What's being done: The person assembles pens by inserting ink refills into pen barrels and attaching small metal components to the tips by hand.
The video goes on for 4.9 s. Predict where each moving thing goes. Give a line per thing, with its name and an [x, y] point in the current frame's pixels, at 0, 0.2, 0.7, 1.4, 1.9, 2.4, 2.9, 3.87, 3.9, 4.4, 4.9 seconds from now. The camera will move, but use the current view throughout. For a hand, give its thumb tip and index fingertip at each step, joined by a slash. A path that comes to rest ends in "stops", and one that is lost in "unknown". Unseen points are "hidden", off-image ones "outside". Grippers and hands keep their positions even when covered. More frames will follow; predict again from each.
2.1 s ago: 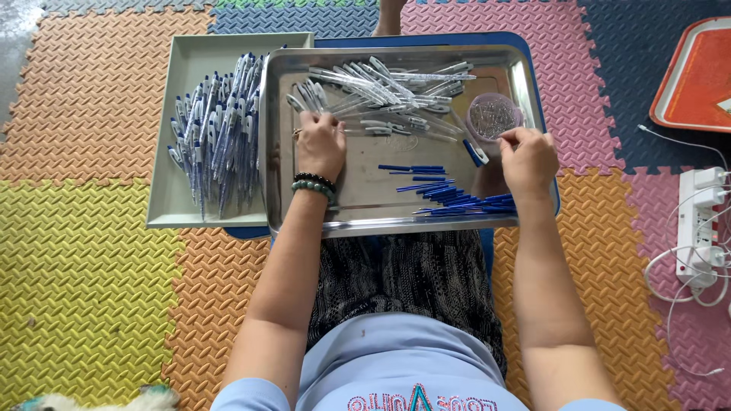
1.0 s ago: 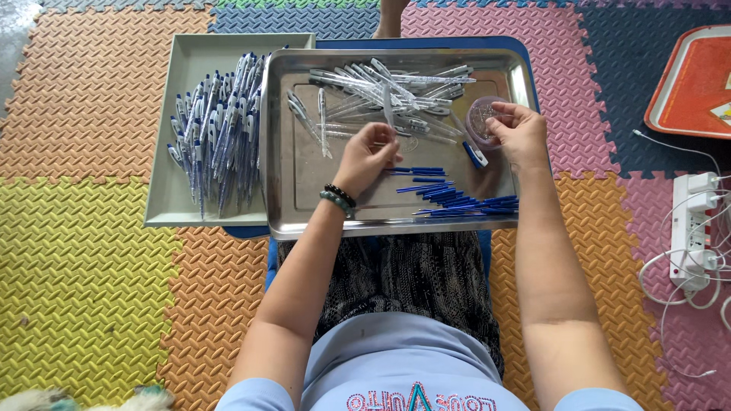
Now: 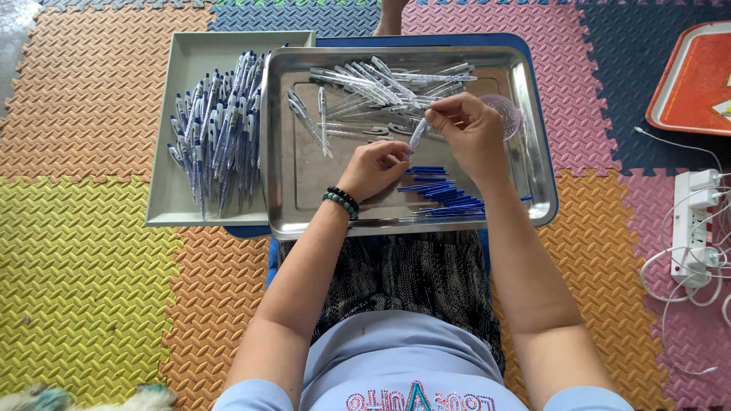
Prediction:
clear pen barrel with white clip: [416, 138] [415, 137] [379, 112] [385, 118] [409, 140] [412, 143] [406, 138] [404, 135] [405, 135] [409, 143] [414, 145]
thin blue ink refill: [426, 186] [426, 186] [406, 188] [406, 189] [461, 117] [445, 121] [401, 146] hidden hidden hidden hidden
short blue pen plunger: [394, 168] [394, 168] [394, 168] [402, 160] [408, 166] [408, 166] [408, 166] [441, 117] [440, 119] [437, 129] [444, 118]
left hand: [406, 165]/[410, 148] [406, 164]/[410, 148] [386, 138]/[384, 118] [387, 146]/[387, 125] [398, 161]/[406, 143] [400, 163]/[409, 146] [400, 159]/[407, 140] [394, 156]/[401, 138] [394, 156]/[402, 138] [398, 159]/[407, 142] [401, 164]/[411, 145]
right hand: [424, 113]/[429, 108] [425, 113]/[428, 109] [402, 174]/[403, 169] [405, 174]/[413, 171] [483, 108]/[499, 96] [465, 109]/[479, 97] [443, 120]/[443, 117] [442, 121]/[455, 122] [444, 119]/[456, 122] [442, 123]/[450, 127] [438, 115]/[448, 102]

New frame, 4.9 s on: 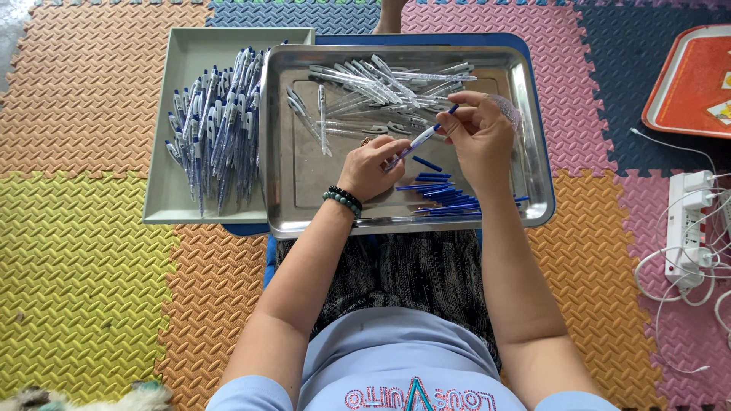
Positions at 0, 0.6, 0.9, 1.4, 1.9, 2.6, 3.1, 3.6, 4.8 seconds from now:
clear pen barrel with white clip: [415, 143] [414, 142] [414, 140] [412, 136] [414, 129] [414, 128] [414, 126] [387, 114] [383, 121]
short blue pen plunger: [445, 116] [439, 117] [439, 115] [424, 113] [432, 107] [434, 110] [435, 107] [395, 89] [381, 87]
left hand: [402, 162]/[411, 143] [402, 162]/[411, 142] [404, 162]/[412, 141] [405, 160]/[412, 139] [404, 149]/[408, 135] [402, 147]/[405, 134] [404, 147]/[405, 134] [383, 140]/[385, 116] [388, 130]/[391, 121]
right hand: [439, 113]/[450, 100] [438, 110]/[441, 103] [438, 106]/[440, 101] [425, 104]/[420, 99] [437, 97]/[433, 95] [436, 105]/[432, 115] [443, 106]/[437, 105] [476, 144]/[476, 142] [491, 133]/[491, 128]

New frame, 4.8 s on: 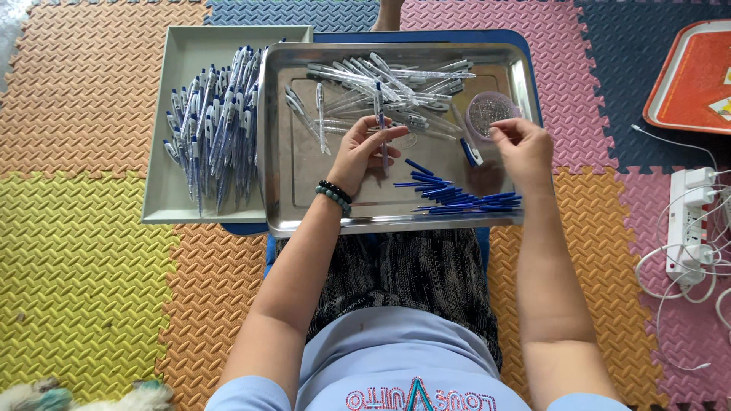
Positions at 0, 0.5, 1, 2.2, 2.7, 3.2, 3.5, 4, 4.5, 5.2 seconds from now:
clear pen barrel with white clip: [321, 116] [321, 116] [321, 116] [317, 110] [377, 102] [397, 118] [403, 118] [407, 122] [417, 129] [408, 119]
small metal spring: hidden hidden hidden hidden hidden hidden [493, 114] [494, 109] [429, 103] hidden
left hand: [386, 129]/[388, 120] [385, 131]/[388, 119] [389, 136]/[387, 120] [324, 131]/[313, 112] [377, 128]/[374, 113] [397, 148]/[399, 127] [400, 152]/[402, 130] [402, 154]/[404, 133] [409, 160]/[412, 138] [406, 151]/[407, 127]
right hand: [490, 131]/[490, 126] [491, 149]/[490, 146] [481, 128]/[481, 126] [482, 126]/[488, 124] [493, 124]/[488, 119] [486, 123]/[489, 121] [498, 107]/[503, 103] [498, 103]/[505, 98] [428, 100]/[437, 94] [429, 147]/[426, 144]

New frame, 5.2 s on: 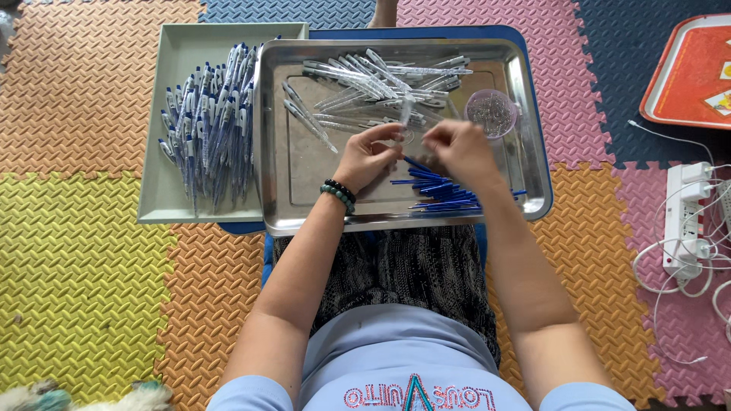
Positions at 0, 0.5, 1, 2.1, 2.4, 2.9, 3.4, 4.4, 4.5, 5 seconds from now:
clear pen barrel with white clip: [404, 116] [383, 111] [383, 113] [414, 146] [415, 147] [416, 146] [416, 146] [395, 122] [400, 123] [408, 137]
thin blue ink refill: [413, 182] [399, 185] [397, 183] [477, 105] [464, 109] [452, 116] [442, 122] hidden hidden hidden
short blue pen plunger: [418, 164] [418, 164] [418, 164] [418, 164] [418, 164] [418, 164] [418, 164] [425, 131] [426, 129] [438, 117]
left hand: [403, 149]/[403, 125] [381, 137]/[382, 111] [383, 134]/[388, 113] [403, 164]/[412, 150] [407, 162]/[414, 149] [408, 163]/[415, 149] [408, 161]/[415, 147] [391, 145]/[397, 127] [393, 147]/[399, 128] [397, 157]/[406, 139]
right hand: [425, 144]/[423, 142] [403, 184]/[405, 178] [399, 182]/[404, 183] [497, 97]/[521, 80] [479, 100]/[498, 83] [468, 104]/[483, 87] [455, 107]/[467, 93] [418, 152]/[423, 150] [434, 140]/[431, 135] [455, 105]/[449, 109]

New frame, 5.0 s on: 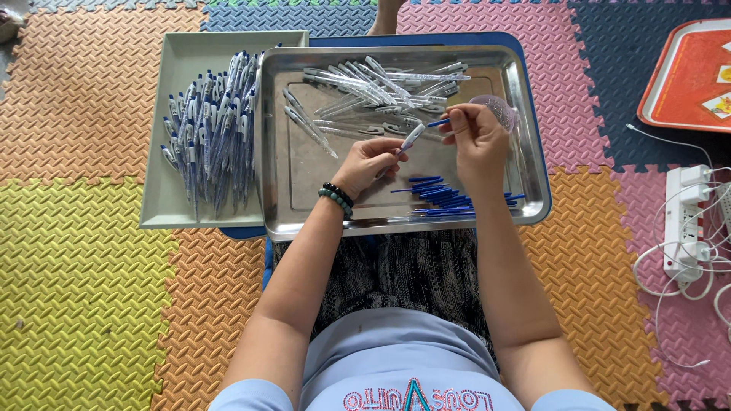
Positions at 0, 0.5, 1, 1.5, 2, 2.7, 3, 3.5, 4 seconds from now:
short blue pen plunger: [437, 122] [435, 120] [426, 112] [427, 110] [411, 106] [418, 107] [423, 107] [424, 110] hidden
left hand: [397, 162]/[406, 144] [398, 161]/[407, 146] [398, 157]/[408, 142] [399, 155]/[406, 141] [410, 159]/[416, 143] [398, 149]/[403, 135] [397, 147]/[402, 134] [398, 148]/[405, 134] [333, 125]/[327, 101]
right hand: [454, 109]/[449, 113] [436, 110]/[434, 101] [429, 104]/[427, 94] [427, 104]/[426, 96] [410, 103]/[409, 88] [416, 102]/[417, 109] [425, 103]/[422, 113] [426, 103]/[425, 117] [435, 140]/[432, 135]

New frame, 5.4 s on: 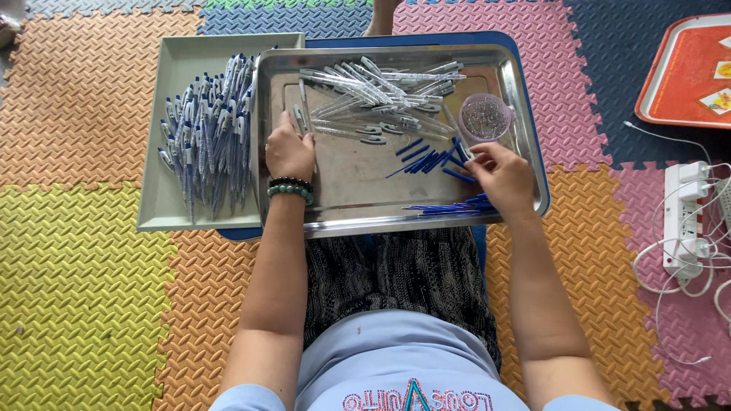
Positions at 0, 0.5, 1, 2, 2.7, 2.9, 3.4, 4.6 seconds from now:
clear pen barrel with white clip: [300, 123] [304, 122] [296, 115] [385, 137] [388, 137] stops
left hand: [309, 137]/[288, 114] [310, 148]/[296, 125] [308, 134]/[300, 122] [386, 142]/[387, 128] [390, 147]/[390, 131] stops
right hand: [466, 167]/[469, 154] [466, 160]/[469, 157] [481, 124]/[485, 124] [481, 120]/[485, 114] [486, 111]/[496, 106] [484, 107]/[496, 106] [477, 108]/[486, 109] [439, 187]/[440, 180]

